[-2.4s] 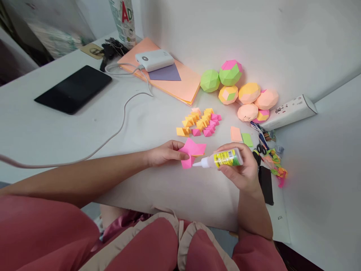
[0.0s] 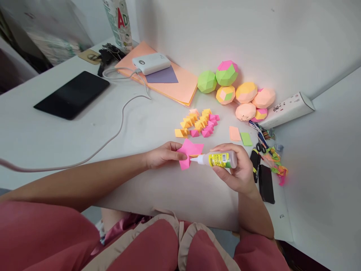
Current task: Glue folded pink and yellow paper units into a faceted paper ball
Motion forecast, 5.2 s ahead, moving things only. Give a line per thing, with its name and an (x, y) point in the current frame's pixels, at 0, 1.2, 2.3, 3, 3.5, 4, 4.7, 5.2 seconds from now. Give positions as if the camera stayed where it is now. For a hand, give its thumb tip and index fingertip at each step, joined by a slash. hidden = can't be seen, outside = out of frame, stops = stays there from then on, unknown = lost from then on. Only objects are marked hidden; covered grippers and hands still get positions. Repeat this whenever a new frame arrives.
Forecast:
glue bottle with yellow label: (218, 160) (221, 143) (224, 144) stops
left hand: (188, 158)/(191, 160) (190, 154)/(184, 157) (191, 164)/(200, 165) (189, 160)/(194, 158) (189, 160)/(195, 159) (189, 160)/(196, 159) (190, 160)/(192, 160) (191, 160)/(192, 163)
right hand: (214, 170)/(220, 152) (213, 143)/(213, 145) (196, 155)/(201, 163) (197, 154)/(197, 161) (197, 154)/(196, 160) (198, 154)/(196, 161) (196, 154)/(194, 159) (194, 157)/(195, 163)

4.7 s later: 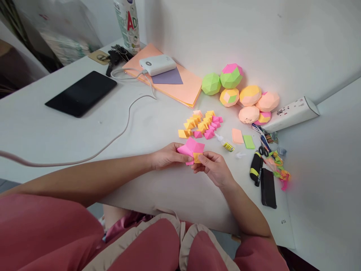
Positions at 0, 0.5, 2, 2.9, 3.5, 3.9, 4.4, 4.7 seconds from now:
partly built pink and yellow paper ball: (191, 151) (191, 152) (192, 155) (193, 158) (192, 159) (192, 158) (192, 157) (192, 155)
right hand: (199, 156)/(197, 160) (197, 158)/(198, 164) (195, 162)/(195, 165) (210, 144)/(200, 152) (205, 146)/(200, 150) (205, 146)/(200, 150) (205, 147)/(200, 150) (208, 146)/(200, 152)

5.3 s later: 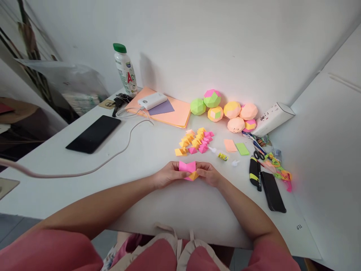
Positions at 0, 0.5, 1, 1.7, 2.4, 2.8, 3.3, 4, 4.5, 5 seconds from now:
glue bottle with yellow label: (221, 156) (221, 156) (221, 156) (223, 153) (230, 157) (208, 156) (201, 156) (200, 158) (199, 155) (202, 152)
partly built pink and yellow paper ball: (188, 170) (187, 172) (189, 175) (189, 178) (189, 182) (189, 180) stops
left hand: (190, 174)/(192, 173) (186, 161)/(188, 171) (190, 171)/(190, 172) (188, 169)/(186, 173) (188, 174)/(188, 177) (188, 172)/(188, 175) stops
right hand: (197, 171)/(195, 173) (195, 172)/(195, 174) (199, 164)/(195, 170) (224, 158)/(220, 149) (228, 164)/(232, 151) (204, 160)/(209, 153) (201, 164)/(206, 155) (200, 166)/(204, 157) (202, 161)/(204, 156) (206, 151)/(206, 152)

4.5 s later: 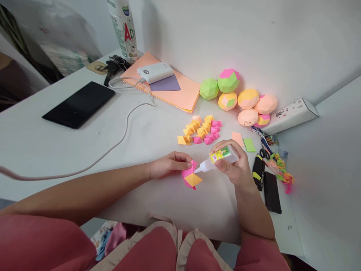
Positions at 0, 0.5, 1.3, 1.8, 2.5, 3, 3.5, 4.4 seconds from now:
glue bottle with yellow label: (219, 157) (222, 152) (214, 157) (203, 142) stops
partly built pink and yellow paper ball: (191, 175) (192, 175) (188, 172) (191, 173) (191, 164) stops
folded pink paper unit: (197, 140) (197, 140) (197, 140) (197, 140) (201, 153) (198, 155) (196, 156) hidden
left hand: (194, 165)/(193, 170) (193, 165)/(192, 169) (188, 163)/(187, 166) (191, 163)/(189, 167) (190, 155)/(190, 161) (190, 154)/(192, 159) (190, 154)/(188, 160) (191, 157)/(188, 162)
right hand: (215, 160)/(217, 153) (221, 149)/(218, 148) (209, 152)/(209, 150) (196, 142)/(199, 144) (202, 153)/(201, 154) (201, 152)/(202, 156) (198, 154)/(198, 157) (196, 153)/(196, 158)

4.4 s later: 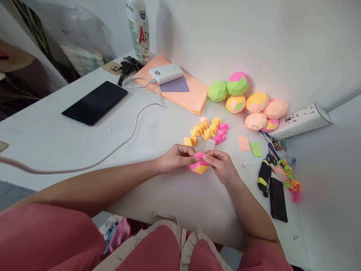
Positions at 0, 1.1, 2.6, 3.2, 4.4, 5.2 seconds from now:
glue bottle with yellow label: (209, 146) (209, 146) (229, 145) (221, 146) (225, 151) (225, 145)
partly built pink and yellow paper ball: (199, 164) (201, 158) (204, 173) (201, 171) stops
left hand: (199, 159)/(196, 164) (198, 151)/(199, 159) (202, 168)/(201, 171) (200, 161)/(198, 164) stops
right hand: (204, 155)/(203, 160) (205, 160)/(203, 154) (235, 149)/(227, 143) (226, 143)/(220, 147) (220, 159)/(219, 149) (224, 150)/(221, 143)

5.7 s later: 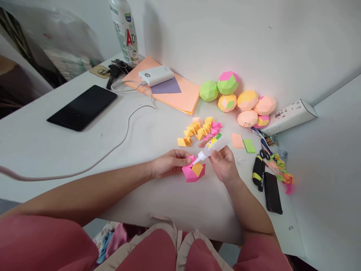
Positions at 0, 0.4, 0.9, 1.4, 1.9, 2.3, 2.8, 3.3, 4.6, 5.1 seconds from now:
glue bottle with yellow label: (213, 145) (213, 145) (246, 152) (226, 154) (222, 153) stops
partly built pink and yellow paper ball: (193, 169) (194, 169) (194, 169) (194, 167) (199, 169) (199, 169) (200, 168) (200, 175) (198, 174) (196, 176)
left hand: (194, 160)/(193, 164) (194, 160)/(193, 164) (193, 161)/(193, 164) (195, 160)/(192, 162) (197, 165)/(194, 170) (198, 167)/(195, 174) (197, 166)/(194, 174) (200, 171)/(194, 180) (200, 173)/(194, 177) (197, 171)/(195, 176)
right hand: (212, 149)/(209, 143) (213, 147)/(209, 142) (239, 154)/(247, 148) (219, 156)/(224, 151) (198, 176)/(198, 168) (199, 174)/(198, 169) (201, 173)/(199, 168) (197, 182)/(197, 177) (203, 170)/(203, 171) (205, 175)/(205, 170)

